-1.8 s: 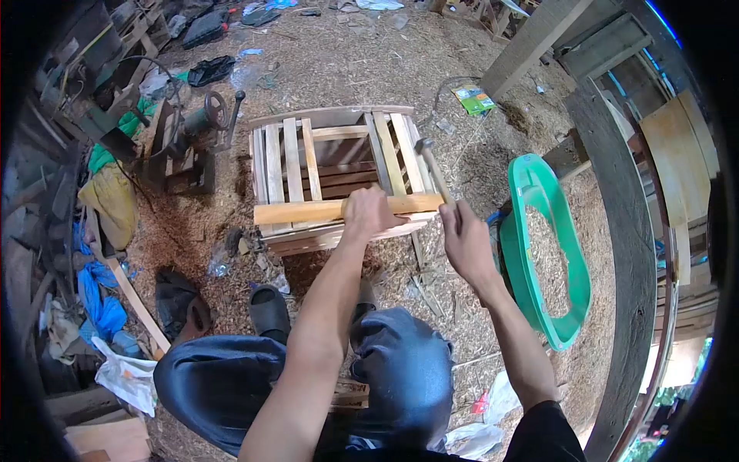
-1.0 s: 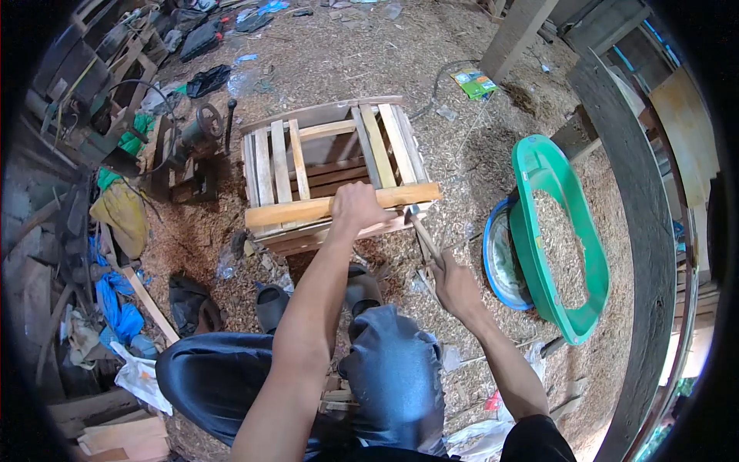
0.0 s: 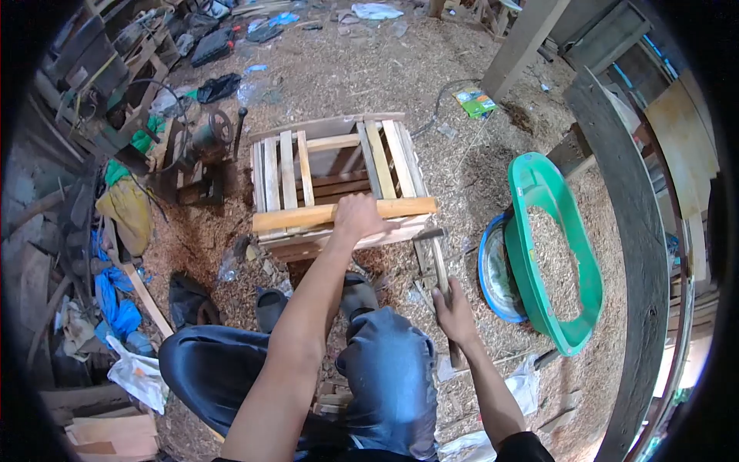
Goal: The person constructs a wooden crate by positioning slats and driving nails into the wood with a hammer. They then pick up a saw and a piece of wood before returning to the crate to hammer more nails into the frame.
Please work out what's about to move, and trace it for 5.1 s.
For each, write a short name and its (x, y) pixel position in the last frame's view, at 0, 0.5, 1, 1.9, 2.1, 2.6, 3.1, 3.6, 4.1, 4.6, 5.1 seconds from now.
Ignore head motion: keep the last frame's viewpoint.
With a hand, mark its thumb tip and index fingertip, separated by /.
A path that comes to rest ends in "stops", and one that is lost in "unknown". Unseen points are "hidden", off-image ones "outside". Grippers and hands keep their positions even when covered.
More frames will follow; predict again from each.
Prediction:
wooden-handled hammer: (442, 277) (424, 224) (414, 230) (430, 208) (414, 226) (415, 213) (450, 211) (446, 204) (445, 201) (441, 202) (433, 162)
left hand: (399, 227)/(367, 209) (386, 217)/(370, 203) (385, 217)/(368, 206) (392, 232)/(360, 216) (386, 231)/(362, 217) (393, 230)/(361, 214) (358, 210)/(348, 200) (258, 226)/(252, 223) (257, 231)/(255, 229) (260, 231)/(256, 230) (234, 224)/(232, 219)
right hand: (435, 292)/(445, 283) (419, 219)/(415, 227) (410, 233)/(421, 224) (425, 212)/(430, 209) (418, 238)/(427, 237) (421, 229)/(430, 229) (437, 213)/(447, 217) (430, 206)/(437, 203) (430, 208)/(436, 204) (427, 205)/(433, 204) (427, 174)/(432, 169)

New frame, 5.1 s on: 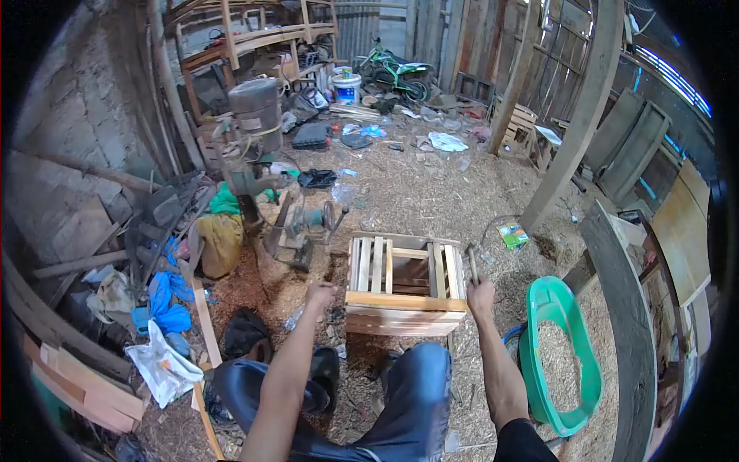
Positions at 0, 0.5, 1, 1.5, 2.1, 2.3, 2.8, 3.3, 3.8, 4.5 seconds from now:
wooden-handled hammer: (475, 275) (332, 266) (259, 301) (227, 367) (213, 389) (212, 391) (211, 386) (198, 388) (208, 304) (407, 301)
small metal nail: hidden hidden hidden hidden hidden hidden (210, 401) (198, 396) (202, 309) (369, 284)
left hand: (337, 286)/(334, 282) (221, 280)/(225, 280) (170, 388)/(172, 387) (205, 419)/(208, 419) (215, 401)/(217, 398) (215, 401)/(216, 399) (211, 400)/(209, 398) (197, 393)/(199, 393) (203, 306)/(205, 304) (374, 285)/(373, 284)
right hand: (470, 282)/(473, 280) (333, 274)/(339, 268) (263, 313)/(268, 304) (232, 375)/(236, 366) (220, 394)/(218, 387) (221, 393)/(218, 388) (216, 397)/(216, 390) (201, 394)/(201, 389) (207, 312)/(207, 303) (400, 301)/(406, 303)

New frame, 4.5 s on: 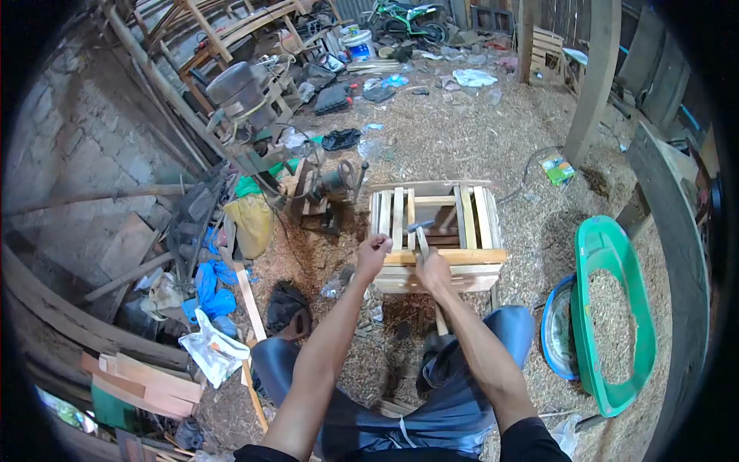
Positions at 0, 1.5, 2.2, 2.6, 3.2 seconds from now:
wooden-handled hammer: (426, 256) (423, 286) (412, 274) stops
small metal nail: (385, 241) (391, 256) stops
left hand: (390, 241)/(390, 240) (394, 255)/(392, 252) stops
right hand: (417, 258)/(426, 259) (414, 294)/(426, 292) stops

